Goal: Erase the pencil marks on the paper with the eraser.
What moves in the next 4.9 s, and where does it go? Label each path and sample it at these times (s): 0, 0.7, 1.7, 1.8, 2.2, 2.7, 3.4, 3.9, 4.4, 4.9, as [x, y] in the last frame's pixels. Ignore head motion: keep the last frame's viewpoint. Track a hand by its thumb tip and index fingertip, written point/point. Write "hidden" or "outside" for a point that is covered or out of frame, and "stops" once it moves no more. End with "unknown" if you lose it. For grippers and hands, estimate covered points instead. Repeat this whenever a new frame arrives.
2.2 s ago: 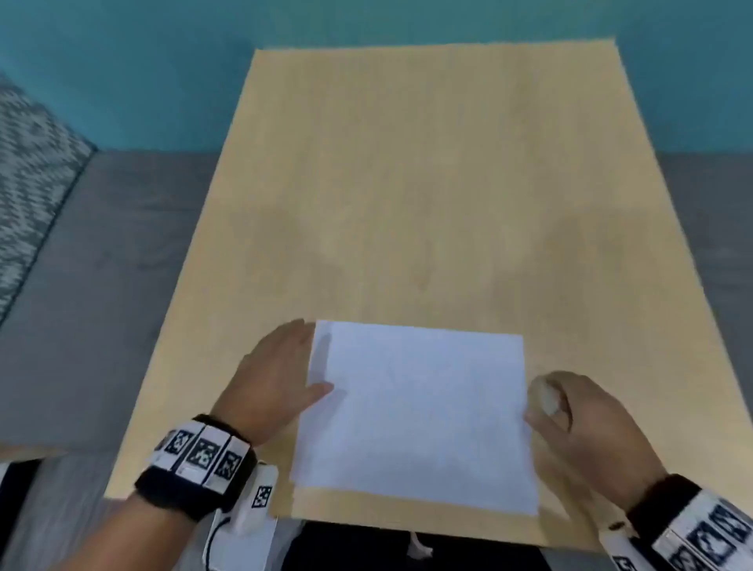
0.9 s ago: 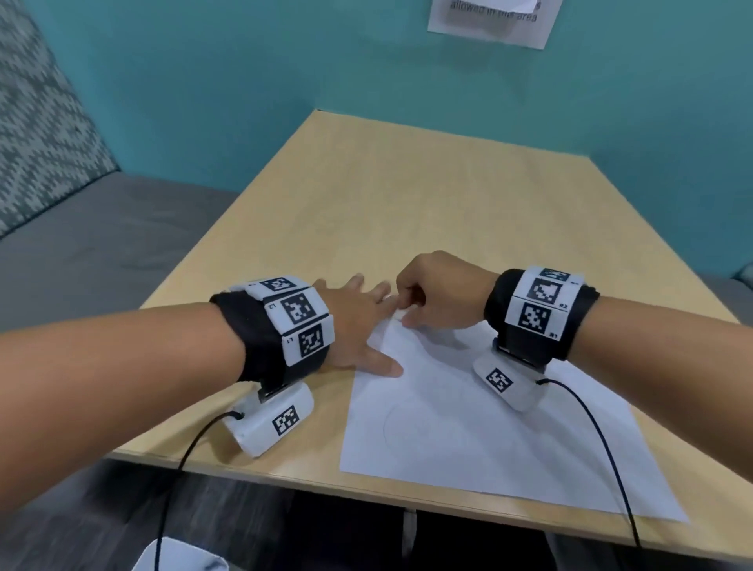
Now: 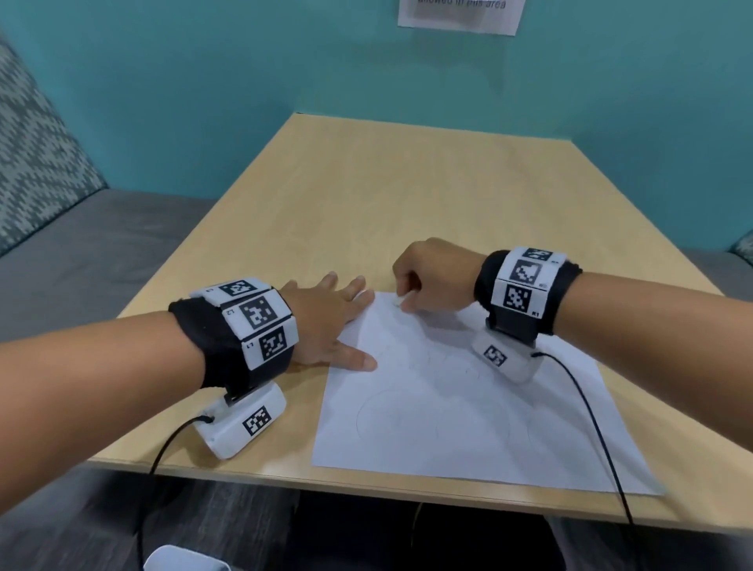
small white eraser: [401, 300] [417, 302] [410, 308] [415, 307] [413, 321] [413, 329] [427, 313] [406, 345] [416, 323] [405, 328]
left hand: [372, 367]/[371, 293] [377, 366]/[377, 290] [395, 373]/[395, 297] [395, 373]/[396, 295] [393, 373]/[395, 298] [392, 373]/[393, 299] [393, 373]/[392, 295] [393, 371]/[392, 297] [398, 373]/[394, 297] [385, 402]/[397, 308]
right hand: [402, 304]/[406, 301] [421, 303]/[422, 301] [412, 312]/[413, 308] [414, 312]/[416, 307] [416, 321]/[417, 317] [416, 332]/[418, 328] [429, 315]/[434, 314] [412, 342]/[415, 340] [418, 328]/[416, 323] [407, 331]/[409, 328]

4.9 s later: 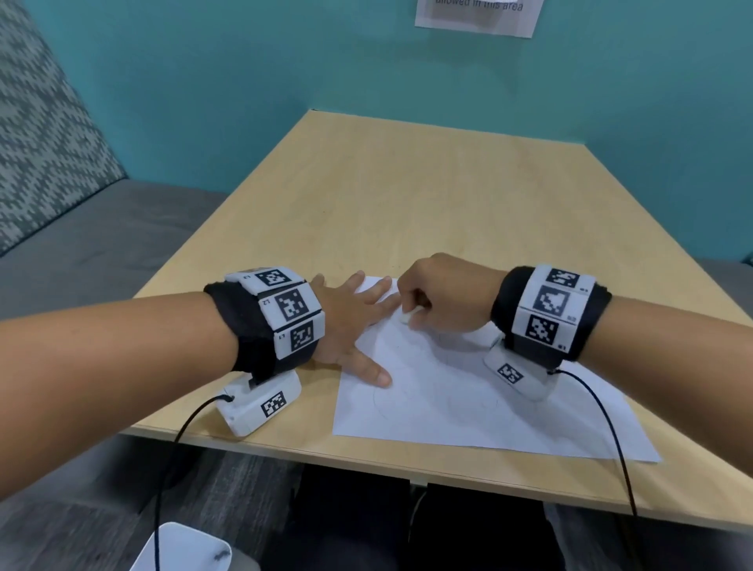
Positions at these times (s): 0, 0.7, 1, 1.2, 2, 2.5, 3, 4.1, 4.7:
small white eraser: [409, 316] [402, 338] [411, 337] [419, 320] [408, 345] [431, 315] [415, 342] [424, 349] [431, 344]
left hand: [387, 385]/[403, 297] [388, 385]/[403, 308] [388, 384]/[400, 300] [388, 382]/[399, 295] [387, 383]/[397, 300] [387, 383]/[397, 293] [387, 383]/[397, 293] [415, 390]/[431, 318] [413, 392]/[435, 310]
right hand: [411, 318]/[414, 315] [407, 344]/[407, 339] [417, 338]/[416, 335] [422, 322]/[422, 319] [413, 346]/[417, 343] [432, 318]/[436, 317] [419, 346]/[421, 342] [429, 353]/[428, 345] [435, 351]/[433, 345]

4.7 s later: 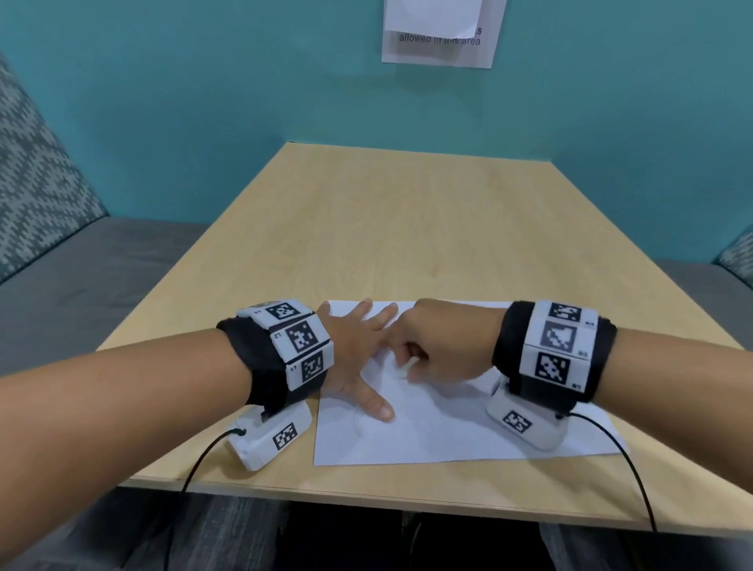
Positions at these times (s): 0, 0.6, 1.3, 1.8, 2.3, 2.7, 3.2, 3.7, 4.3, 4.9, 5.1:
small white eraser: [407, 367] [409, 377] [412, 367] [405, 375] [413, 346] [380, 405] [382, 369] [372, 404] [378, 430] [402, 387] [415, 357]
white paper sheet with pencil circles: [452, 373] [452, 373] [452, 373] [452, 373] [449, 365] [439, 364] stops
left hand: [392, 417]/[411, 333] [391, 419]/[408, 325] [389, 416]/[403, 321] [389, 416]/[405, 324] [393, 418]/[404, 318] [360, 444]/[390, 354] [363, 438]/[390, 351] [362, 437]/[391, 355] [360, 438]/[384, 338] stops
right hand: [411, 375]/[409, 368] [416, 379]/[414, 378] [418, 369]/[415, 364] [409, 380]/[409, 373] [415, 345]/[413, 343] [382, 406]/[384, 399] [384, 371]/[382, 366] [379, 401]/[373, 401] [386, 429]/[390, 430] [405, 386]/[408, 383] [417, 360]/[421, 355]

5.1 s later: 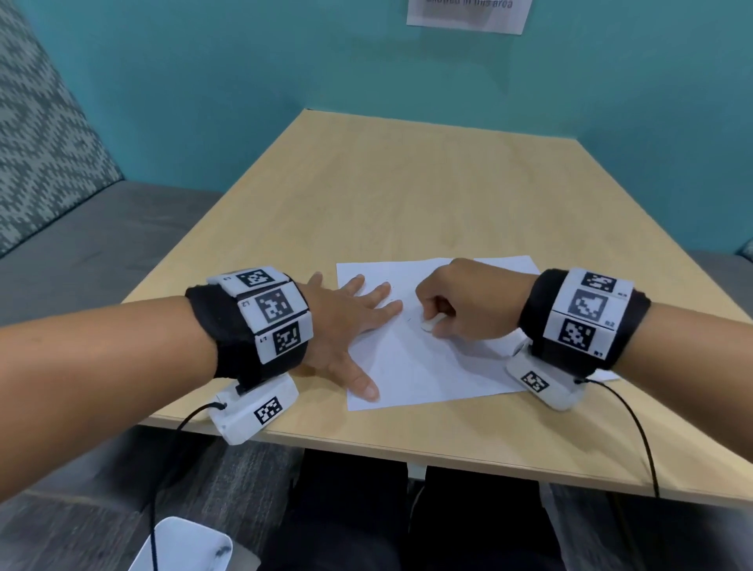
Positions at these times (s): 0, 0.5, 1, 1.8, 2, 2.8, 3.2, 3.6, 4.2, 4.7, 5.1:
small white eraser: [432, 323] [426, 325] [413, 360] [422, 349] [429, 333] [434, 350] [444, 333] [432, 366] [459, 325] [452, 289] [419, 311]
white paper sheet with pencil circles: [456, 324] [456, 324] [456, 324] [456, 324] [456, 324] [456, 324] [456, 324] [456, 324] [448, 332] [445, 356] [443, 366]
left hand: [375, 396]/[400, 300] [397, 404]/[428, 314] [395, 405]/[422, 325] [392, 404]/[425, 315] [393, 404]/[425, 307] [409, 401]/[440, 315] [408, 403]/[440, 308] [402, 407]/[436, 321] [392, 412]/[431, 309] [417, 351]/[422, 270] [411, 348]/[425, 290]
right hand: [433, 325]/[438, 321] [429, 328]/[427, 328] [417, 362]/[411, 354] [422, 350]/[419, 347] [430, 338]/[426, 332] [440, 350]/[431, 350] [447, 337]/[442, 331] [437, 371]/[434, 367] [456, 328]/[459, 322] [452, 290]/[455, 285] [422, 314]/[426, 309]

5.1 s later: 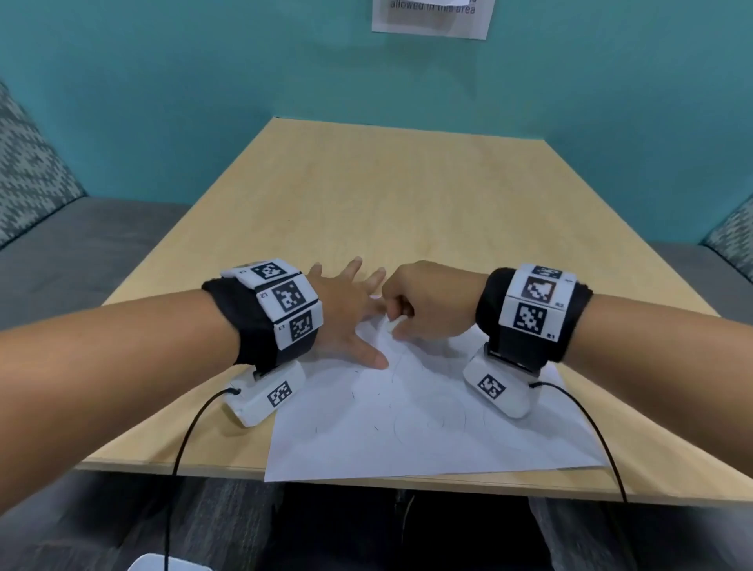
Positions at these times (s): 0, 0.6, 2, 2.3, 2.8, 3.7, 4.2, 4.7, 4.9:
small white eraser: [394, 325] [389, 330] [409, 340] [400, 346] [420, 330] [440, 314] [436, 342] [435, 328] [431, 327]
left hand: [387, 364]/[401, 301] [382, 365]/[394, 305] [404, 369]/[412, 303] [402, 374]/[403, 319] [401, 374]/[411, 293] [419, 377]/[429, 298] [419, 377]/[429, 297] [419, 371]/[426, 294] [418, 366]/[425, 292]
right hand: [397, 328]/[401, 323] [394, 333]/[395, 329] [413, 343]/[419, 341] [406, 352]/[407, 347] [423, 331]/[423, 328] [442, 320]/[443, 317] [439, 347]/[440, 343] [437, 333]/[439, 329] [430, 334]/[433, 330]

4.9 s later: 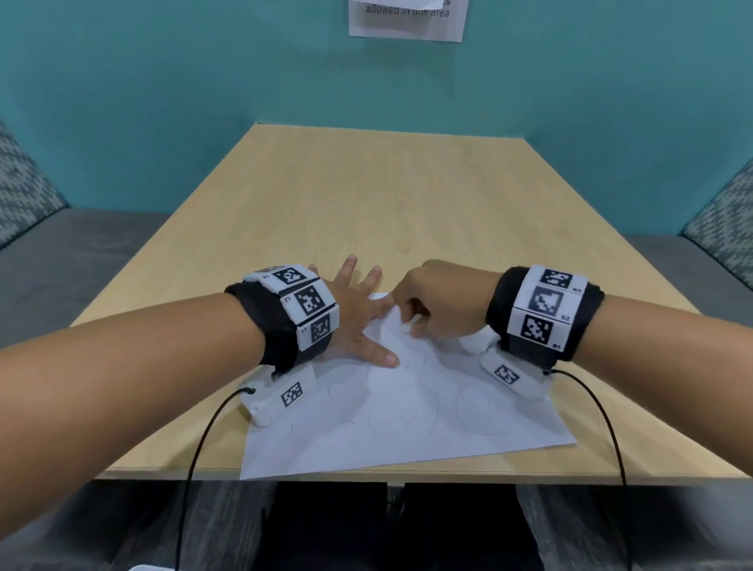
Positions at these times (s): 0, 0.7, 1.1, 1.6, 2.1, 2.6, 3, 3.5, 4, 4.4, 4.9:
small white eraser: [409, 324] [394, 334] [393, 323] [382, 371] [408, 322] [400, 350] [418, 323] [407, 352] [413, 341] [409, 364] [427, 331]
left hand: [397, 363]/[404, 291] [364, 395]/[395, 309] [368, 395]/[396, 312] [365, 395]/[396, 319] [363, 394]/[393, 302] [361, 393]/[391, 306] [358, 394]/[385, 302] [389, 403]/[412, 315] [389, 402]/[417, 312] [385, 400]/[415, 313] [384, 402]/[408, 306]
right hand: [409, 331]/[411, 327] [400, 337]/[397, 335] [399, 321]/[401, 324] [390, 376]/[394, 377] [413, 320]/[413, 320] [409, 349]/[408, 349] [421, 325]/[424, 322] [414, 352]/[411, 351] [418, 342]/[415, 341] [416, 366]/[412, 366] [432, 329]/[436, 332]

